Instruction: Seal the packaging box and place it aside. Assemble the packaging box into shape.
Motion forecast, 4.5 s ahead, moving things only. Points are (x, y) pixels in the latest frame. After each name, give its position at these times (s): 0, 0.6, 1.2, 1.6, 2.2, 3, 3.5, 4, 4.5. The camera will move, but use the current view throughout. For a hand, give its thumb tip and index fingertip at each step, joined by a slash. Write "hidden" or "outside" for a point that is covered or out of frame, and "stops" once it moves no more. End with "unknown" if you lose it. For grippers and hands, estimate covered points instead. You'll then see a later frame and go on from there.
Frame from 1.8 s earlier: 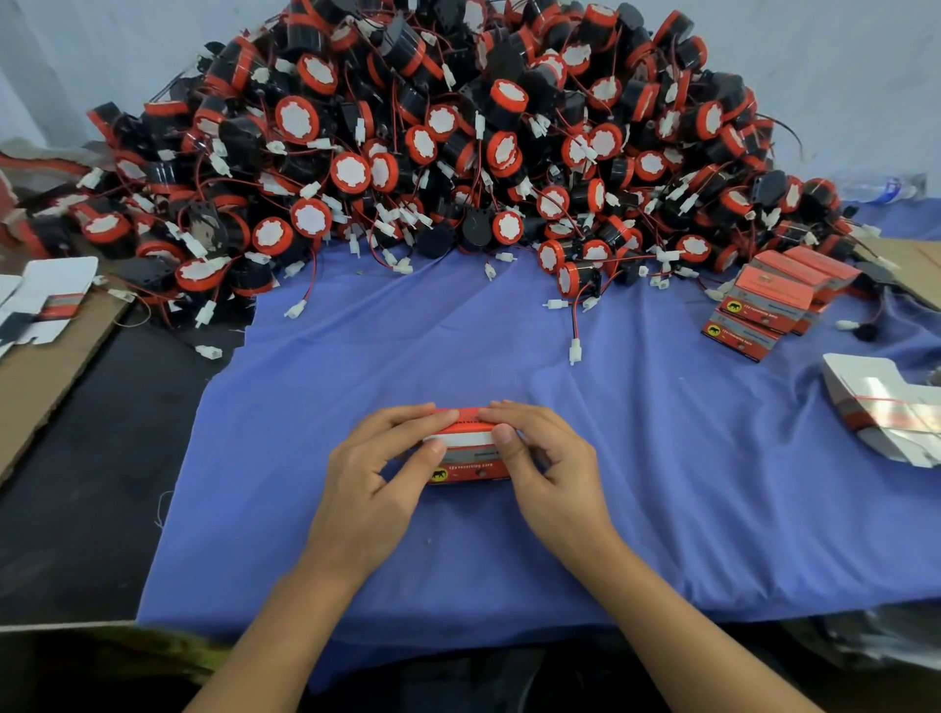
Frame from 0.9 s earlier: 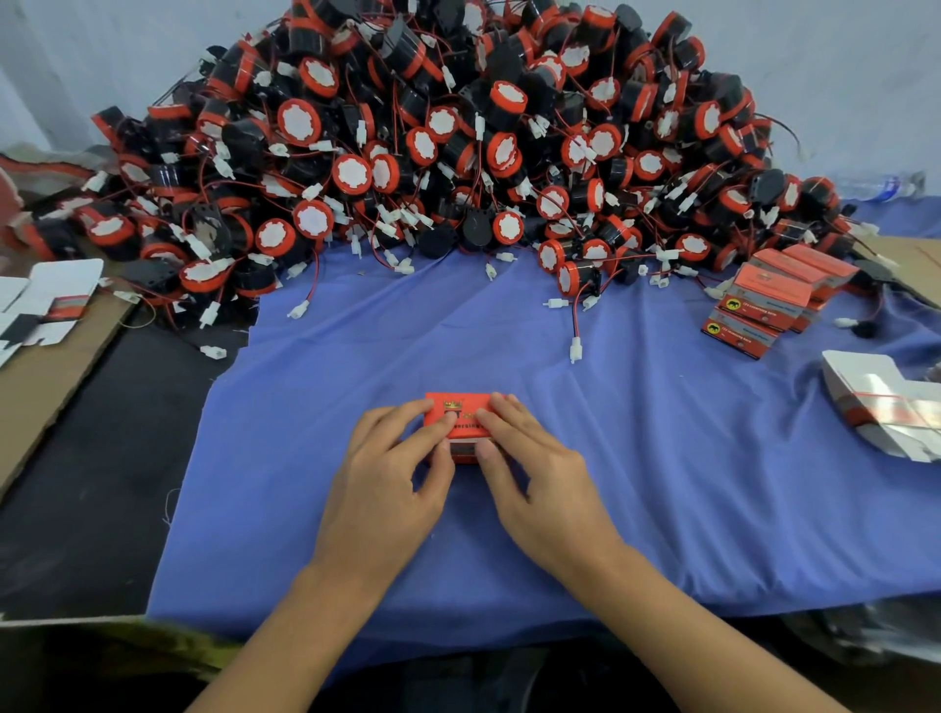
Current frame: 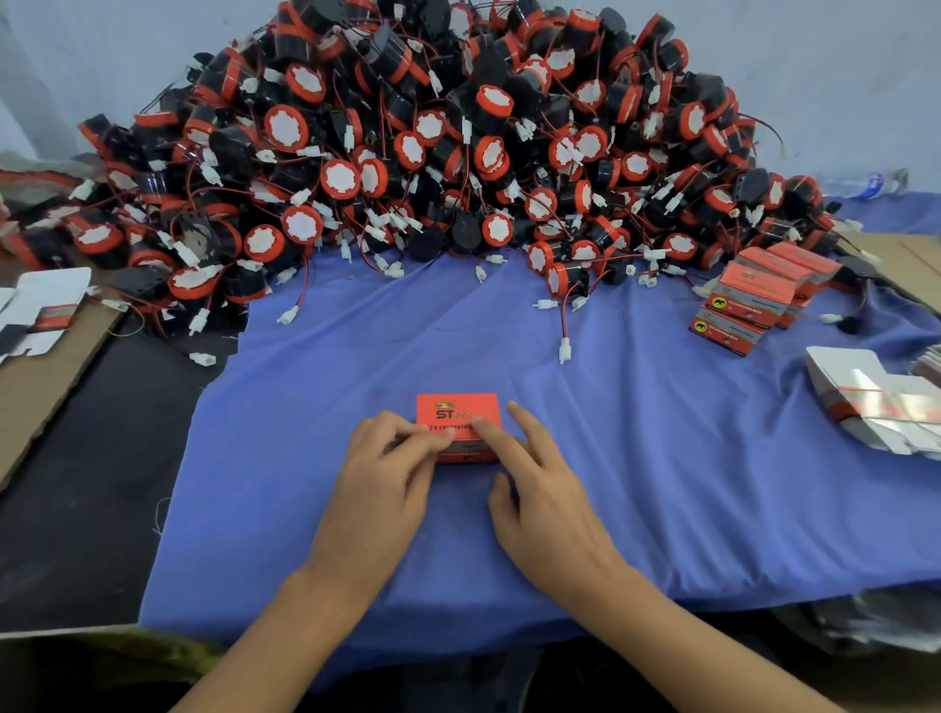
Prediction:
red packaging box: (459, 426) (549, 384) (724, 336) (710, 327) stops
red packaging box: (879, 401) (879, 401) (879, 401) (879, 401) (879, 401) (880, 404) (780, 353) (519, 343) (447, 382)
left hand: (426, 453)/(445, 432) (510, 426)/(520, 379) (703, 375)/(716, 346) (696, 366)/(699, 345) (878, 362)/(904, 357) (840, 406)/(838, 400) (729, 347)/(723, 331) (455, 357)/(470, 333) (380, 393)/(402, 373)
right hand: (507, 479)/(480, 413) (577, 442)/(570, 379) (726, 379)/(733, 344) (719, 377)/(718, 358) (899, 377)/(910, 345) (911, 423)/(916, 402) (906, 391)/(915, 360) (605, 359)/(587, 327) (520, 385)/(493, 376)

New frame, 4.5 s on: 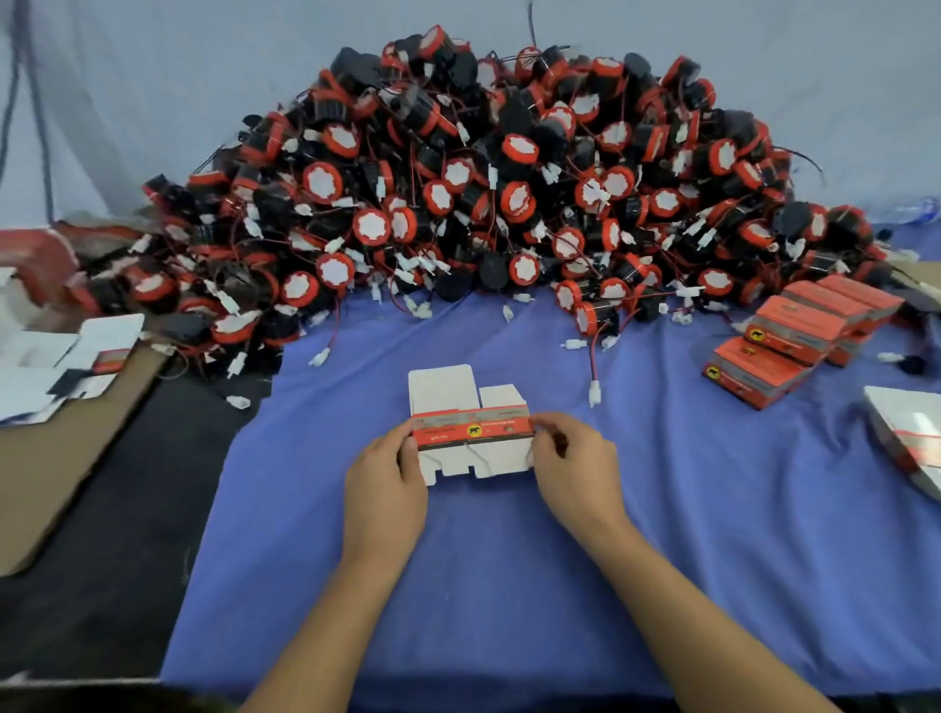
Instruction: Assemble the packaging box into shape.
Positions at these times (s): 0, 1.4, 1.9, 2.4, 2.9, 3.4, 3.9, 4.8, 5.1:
red packaging box: (472, 428) (477, 409) (476, 420) (488, 450) (480, 444) (483, 427) (482, 428) (490, 415) (489, 443)
left hand: (404, 440)/(426, 419) (446, 435)/(438, 413) (434, 432)/(446, 406) (454, 455)/(446, 422) (450, 446)/(436, 417) (416, 428)/(440, 414) (426, 429)/(438, 396) (463, 422)/(453, 395) (456, 417)/(479, 384)
right hand: (547, 433)/(518, 424) (504, 449)/(516, 378) (520, 430)/(510, 394) (519, 440)/(517, 408) (504, 442)/(517, 409) (544, 412)/(514, 403) (494, 446)/(515, 394) (511, 429)/(522, 380) (506, 419)/(515, 380)

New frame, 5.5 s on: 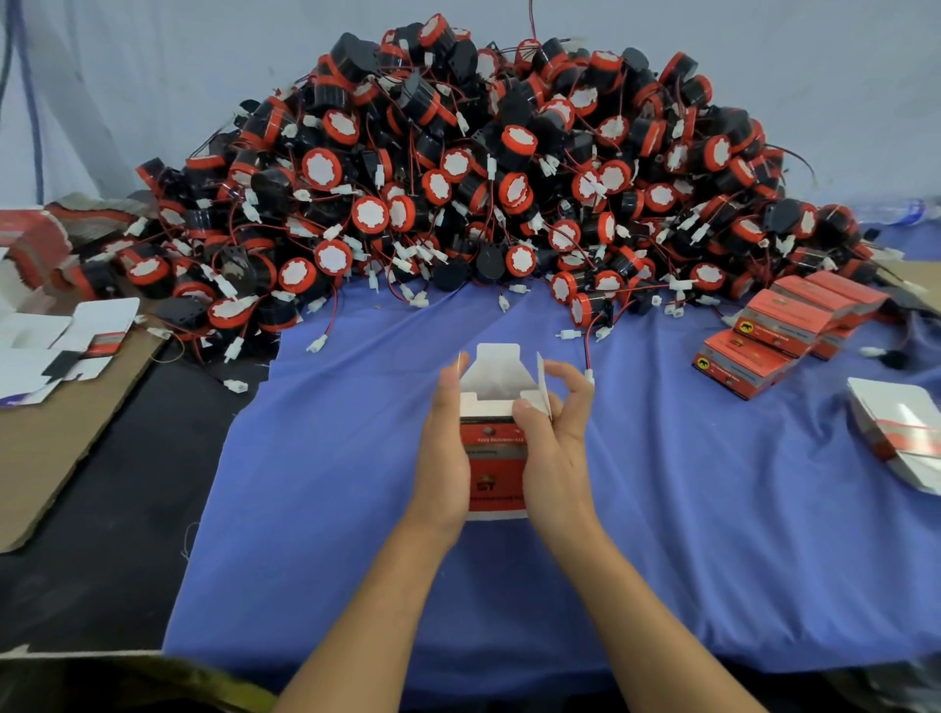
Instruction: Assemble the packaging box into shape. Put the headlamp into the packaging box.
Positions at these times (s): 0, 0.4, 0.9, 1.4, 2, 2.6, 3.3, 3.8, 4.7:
red packaging box: (496, 434) (499, 435) (500, 450) (506, 446) (516, 458) (518, 447) (512, 441) (516, 451) (516, 451)
left hand: (456, 368)/(483, 356) (480, 414)/(496, 373) (491, 412)/(500, 416) (491, 427)/(507, 383) (497, 409)/(522, 394) (495, 500)/(536, 383) (506, 475)/(478, 402) (468, 317)/(494, 322) (564, 330)/(574, 298)
right hand: (521, 406)/(531, 361) (527, 403)/(525, 376) (507, 416)/(506, 411) (511, 427)/(504, 386) (563, 384)/(512, 384) (532, 444)/(524, 398) (520, 472)/(547, 408) (607, 333)/(617, 312) (589, 323)/(595, 292)

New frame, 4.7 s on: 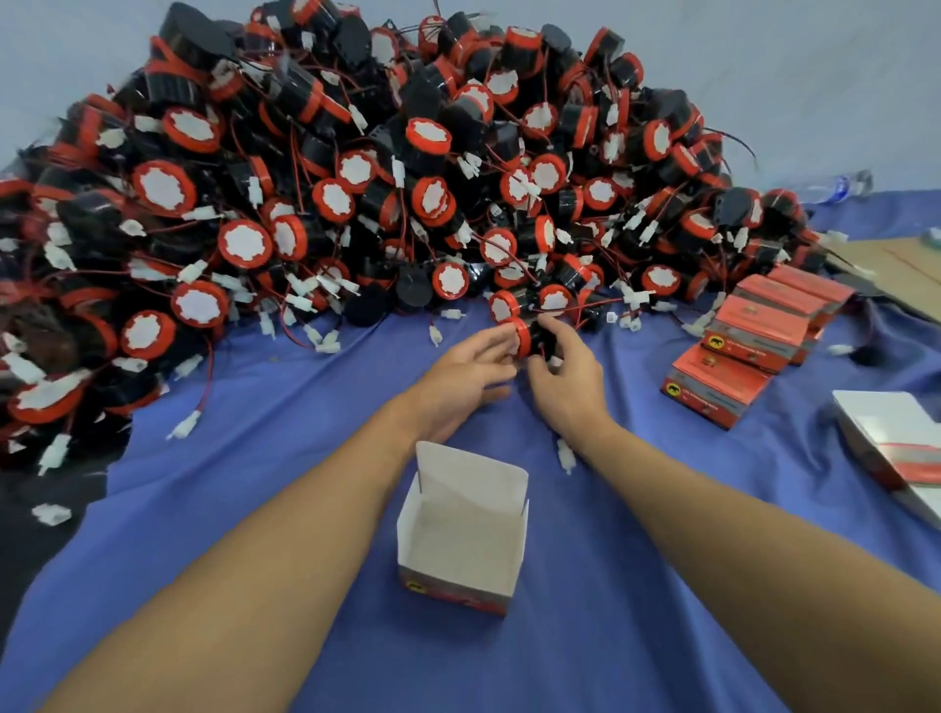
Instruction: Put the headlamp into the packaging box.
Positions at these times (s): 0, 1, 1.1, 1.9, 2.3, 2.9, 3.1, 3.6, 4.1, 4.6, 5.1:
red packaging box: (463, 541) (463, 541) (463, 541) (468, 542) (467, 531) (461, 559) (460, 574) (465, 542) (462, 522) (466, 516) (468, 515)
red and black headlamp: (532, 338) (442, 503) (451, 524) (450, 588) (439, 580) (441, 586) hidden hidden hidden (450, 551) (465, 548)
left hand: (510, 369)/(518, 326) (462, 531)/(425, 445) (474, 557)/(437, 475) (465, 543)/(414, 560) (461, 548)/(426, 522) (437, 541)/(419, 534) (435, 555)/(402, 560) (413, 580)/(427, 549) (418, 573)/(422, 564) (435, 539)/(405, 564) (426, 573)/(416, 589)
right hand: (539, 355)/(542, 315) (512, 494)/(508, 519) (515, 505)/(514, 525) (534, 519)/(518, 524) (547, 516)/(522, 527) (455, 509)/(435, 505) (438, 509)/(426, 516) (396, 567)/(432, 596) (456, 561)/(458, 555) (454, 585)/(444, 548) (477, 583)/(458, 541)

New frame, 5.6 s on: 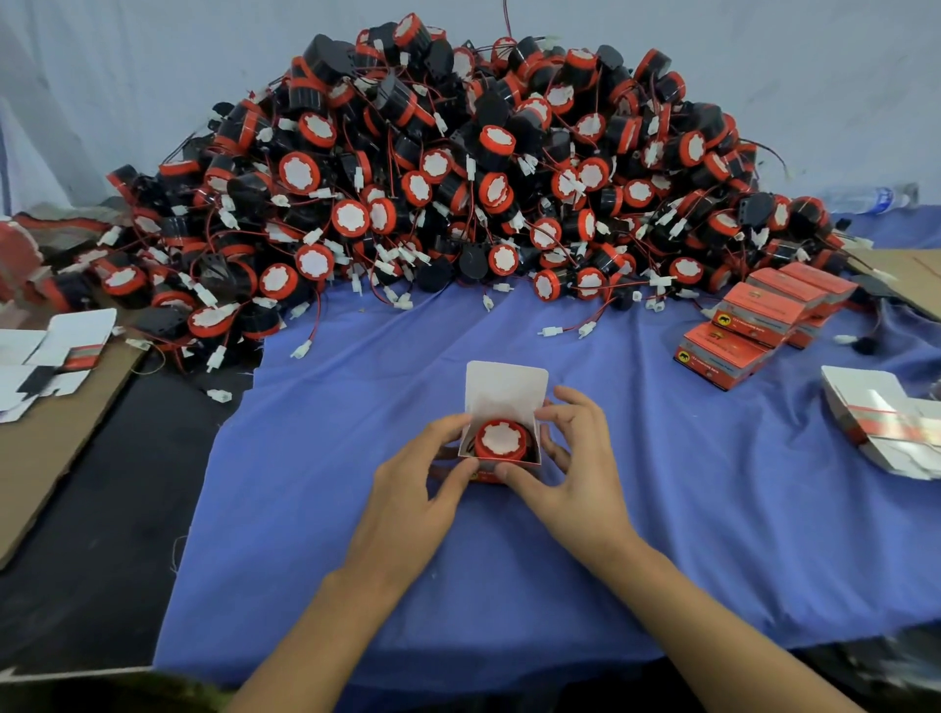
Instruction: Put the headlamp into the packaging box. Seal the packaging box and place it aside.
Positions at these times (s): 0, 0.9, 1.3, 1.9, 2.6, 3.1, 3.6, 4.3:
red packaging box: (500, 437) (492, 458) (486, 456) (484, 456) (479, 455) (480, 455) (488, 447) (700, 334)
left hand: (473, 461)/(479, 418) (465, 464)/(468, 432) (467, 481)/(468, 456) (461, 470)/(468, 457) (457, 477)/(462, 468) (468, 489)/(484, 466) (464, 468)/(451, 445) (666, 380)/(670, 324)
right hand: (499, 468)/(533, 416) (526, 459)/(510, 436) (516, 474)/(502, 439) (516, 462)/(492, 437) (512, 487)/(499, 446) (534, 521)/(511, 453) (537, 500)/(533, 434) (705, 392)/(710, 334)

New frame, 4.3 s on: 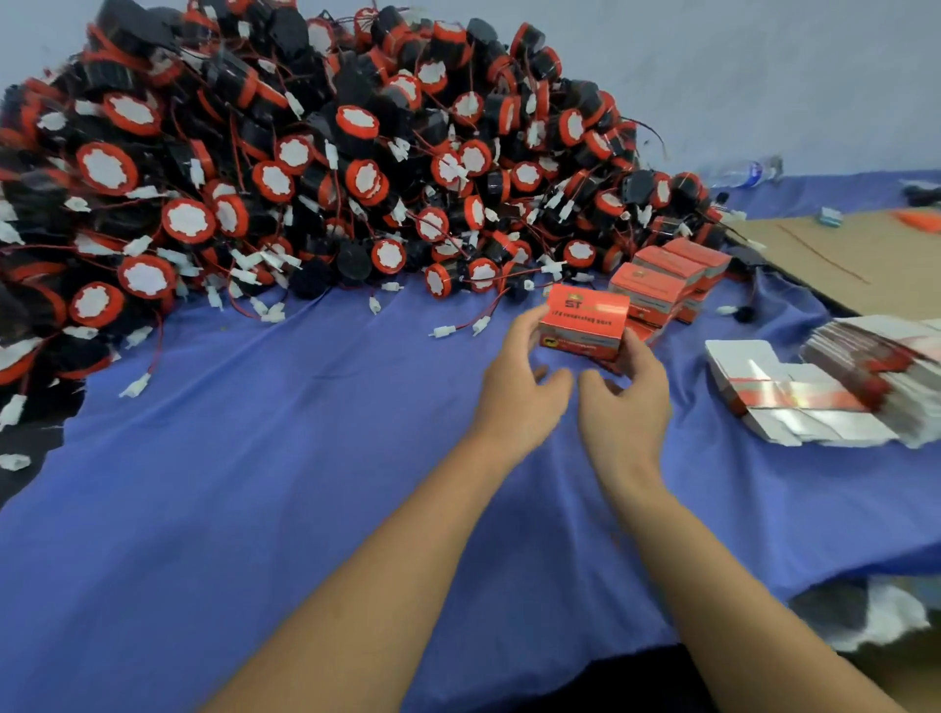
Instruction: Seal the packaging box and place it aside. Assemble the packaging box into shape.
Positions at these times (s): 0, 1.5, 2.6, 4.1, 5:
red packaging box: (584, 323) (624, 309) stops
red packaging box: (794, 394) (819, 387) (744, 376) (290, 479) (233, 500)
left hand: (554, 376)/(554, 315) (757, 412)/(756, 417) (654, 402)/(655, 363) (246, 514)/(265, 487) (217, 511)/(188, 487)
right hand: (593, 385)/(593, 323) (783, 421)/(798, 411) (804, 419)/(805, 386) (397, 471)/(360, 428) (336, 532)/(337, 441)

